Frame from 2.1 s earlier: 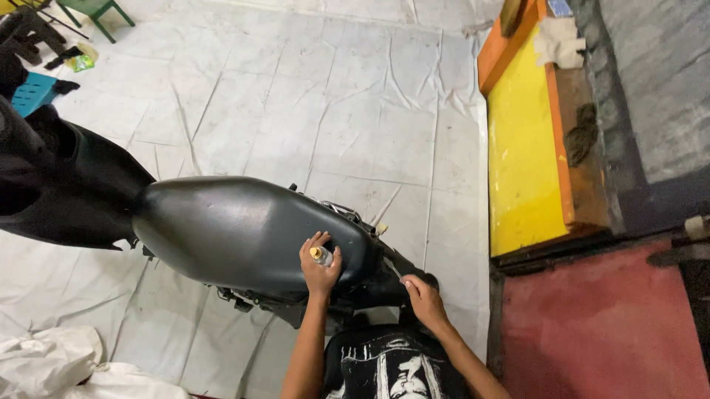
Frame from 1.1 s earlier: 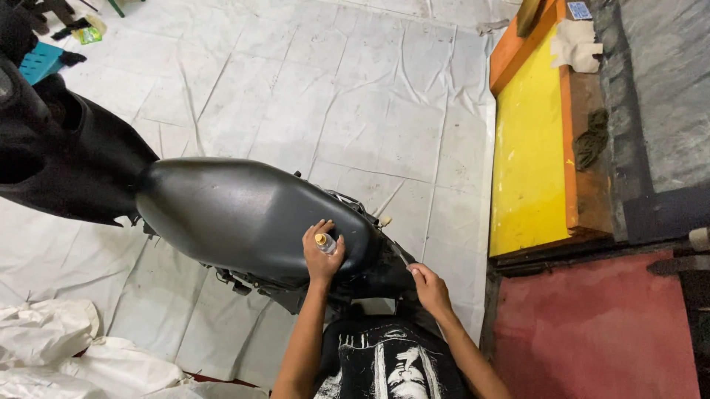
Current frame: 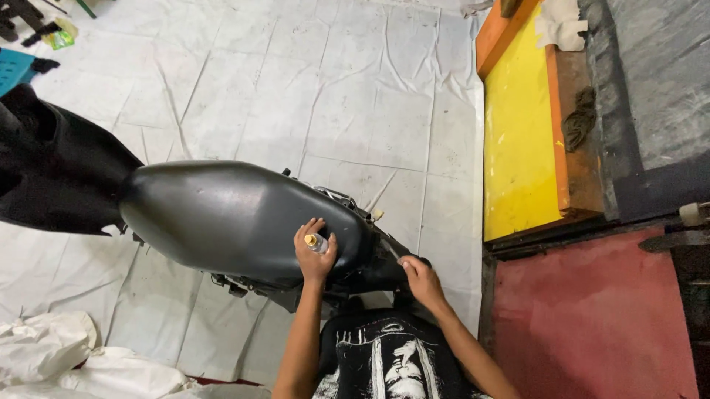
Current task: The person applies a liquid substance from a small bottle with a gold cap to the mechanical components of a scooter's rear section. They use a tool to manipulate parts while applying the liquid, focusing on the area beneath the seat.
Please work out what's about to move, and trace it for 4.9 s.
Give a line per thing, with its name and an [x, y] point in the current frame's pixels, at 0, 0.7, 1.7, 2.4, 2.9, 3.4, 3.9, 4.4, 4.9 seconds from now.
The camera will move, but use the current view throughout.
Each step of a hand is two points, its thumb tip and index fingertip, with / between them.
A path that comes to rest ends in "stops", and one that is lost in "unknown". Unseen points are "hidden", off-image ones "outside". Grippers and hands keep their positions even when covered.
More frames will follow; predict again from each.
small clear spray bottle with gold cap: [316, 243] [319, 241] [322, 239] [322, 241] [322, 243] [320, 245] [316, 246] [304, 210] [326, 207]
thin toothbrush-like tool: [397, 256] [398, 255] [396, 257] [405, 254] [403, 257] [393, 264] [400, 259] [398, 228] [398, 229]
left hand: [335, 235]/[324, 225] [339, 233]/[328, 223] [342, 233]/[333, 223] [343, 235]/[334, 225] [342, 235]/[334, 226] [342, 237]/[333, 227] [338, 239]/[331, 228] [327, 205]/[322, 203] [335, 208]/[331, 213]
right hand: [406, 263]/[399, 260] [408, 264]/[401, 260] [406, 265]/[399, 262] [416, 264]/[408, 260] [414, 269]/[407, 265] [406, 274]/[399, 268] [413, 269]/[407, 265] [413, 228]/[405, 230] [410, 226]/[404, 230]

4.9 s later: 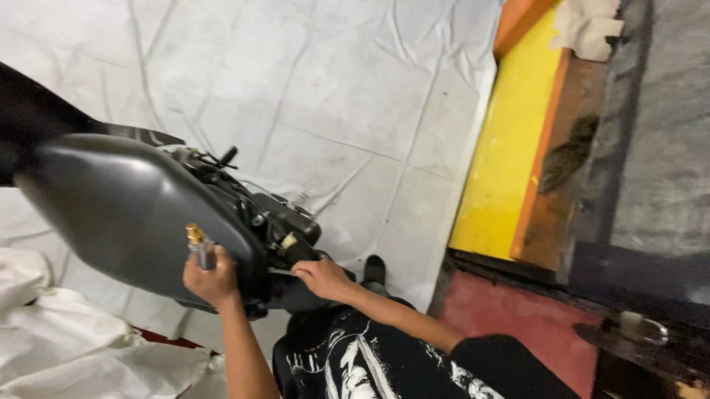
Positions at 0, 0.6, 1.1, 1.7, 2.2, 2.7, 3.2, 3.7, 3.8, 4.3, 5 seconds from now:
small clear spray bottle with gold cap: [202, 247] [217, 220] [201, 270] [255, 296] [274, 307] [273, 305] [249, 283] [224, 238] [224, 240] [232, 250] [211, 248]
thin toothbrush-like tool: [285, 273] [300, 254] [299, 244] [305, 249] [299, 246] [308, 235] [304, 252] [316, 249] [309, 260] [308, 263] [299, 254]
left hand: [215, 246]/[207, 255] [233, 220]/[219, 224] [221, 264]/[206, 267] [212, 294]/[264, 277] [261, 269]/[285, 298] [264, 270]/[282, 294] [273, 278]/[257, 275] [248, 235]/[239, 231] [247, 235]/[221, 219] [244, 245]/[221, 235] [230, 241]/[208, 232]
right hand: [297, 272]/[293, 273] [314, 259]/[310, 258] [315, 249]/[311, 247] [318, 252]/[315, 252] [314, 250]/[310, 249] [322, 239]/[318, 238] [317, 252]/[317, 254] [329, 252]/[329, 252] [323, 263]/[322, 262] [322, 268]/[318, 260] [317, 263]/[301, 252]

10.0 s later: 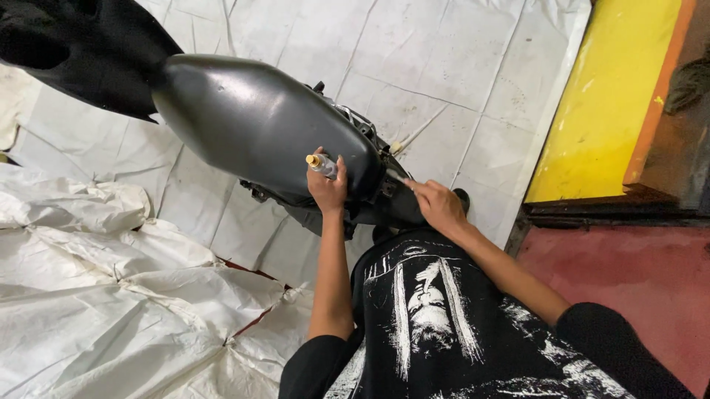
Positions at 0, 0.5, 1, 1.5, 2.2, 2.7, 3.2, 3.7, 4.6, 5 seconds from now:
small clear spray bottle with gold cap: [322, 165] [324, 164] [322, 163] [317, 172] [313, 184] stops
thin toothbrush-like tool: [401, 178] [397, 181] [395, 178] [384, 197] [388, 188] [390, 183] [384, 189] [385, 194] [391, 188] [396, 187]
left hand: [342, 159]/[323, 149] [344, 158]/[325, 148] [341, 159]/[323, 148] [336, 166]/[318, 157] [331, 176]/[313, 169] stops
right hand: [417, 192]/[405, 181] [415, 195]/[400, 184] [415, 191]/[397, 178] [406, 209]/[388, 200] [412, 199]/[391, 189] [410, 196]/[396, 186] [401, 194]/[388, 187] [410, 205]/[393, 196] [412, 199]/[394, 188] [410, 203]/[395, 190]

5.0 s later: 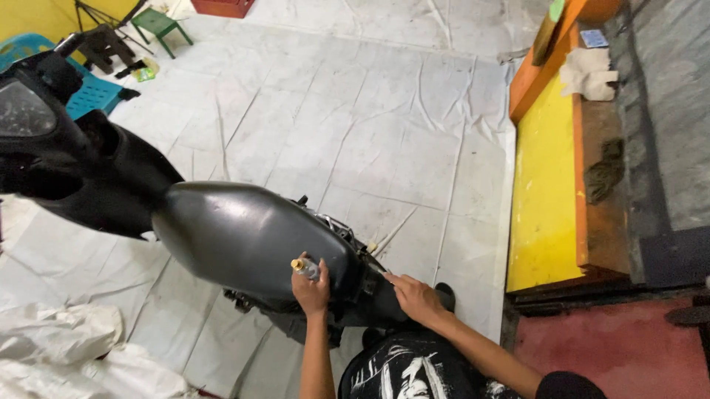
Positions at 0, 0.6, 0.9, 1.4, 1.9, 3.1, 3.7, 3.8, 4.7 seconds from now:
small clear spray bottle with gold cap: [305, 268] [312, 265] [305, 259] [292, 282] hidden hidden hidden hidden [308, 327]
thin toothbrush-like tool: [383, 273] [383, 270] [383, 266] [382, 272] [379, 278] [403, 273] [407, 275] [412, 270] [381, 317]
left hand: [323, 263]/[307, 255] [328, 258]/[317, 254] [326, 256]/[321, 255] [335, 280]/[333, 263] outside/[420, 397] outside/[339, 390] unknown
right hand: [396, 289]/[382, 276] [398, 283]/[385, 269] [400, 280]/[387, 267] [401, 284]/[386, 273] [399, 290]/[381, 280] [422, 287]/[407, 278] [428, 289]/[410, 275] [432, 283]/[415, 275] [405, 316]/[384, 315]

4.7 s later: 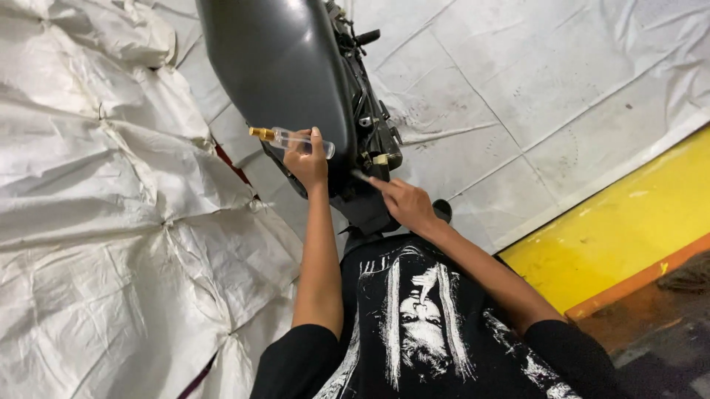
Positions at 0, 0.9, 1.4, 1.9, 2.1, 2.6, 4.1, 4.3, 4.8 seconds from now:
small clear spray bottle with gold cap: [292, 141] [281, 145] [333, 177] [327, 208] [336, 227] [336, 238] [313, 197] [302, 198] [304, 194]
thin toothbrush-like tool: [365, 177] [357, 187] [376, 176] [359, 194] [361, 189] [375, 177] [361, 165] stops
left hand: [316, 129]/[314, 136] [309, 132]/[286, 131] [322, 168]/[330, 148] [338, 194]/[302, 195] [338, 216]/[319, 210] [337, 229]/[319, 226] [303, 181]/[299, 191] [283, 184]/[290, 190] [286, 179]/[291, 194]
right hand: [387, 192]/[369, 179] [384, 192]/[361, 185] [398, 186]/[380, 178] [385, 195]/[360, 192] [385, 188]/[367, 186] [390, 178]/[376, 176] [380, 168]/[362, 162] stops

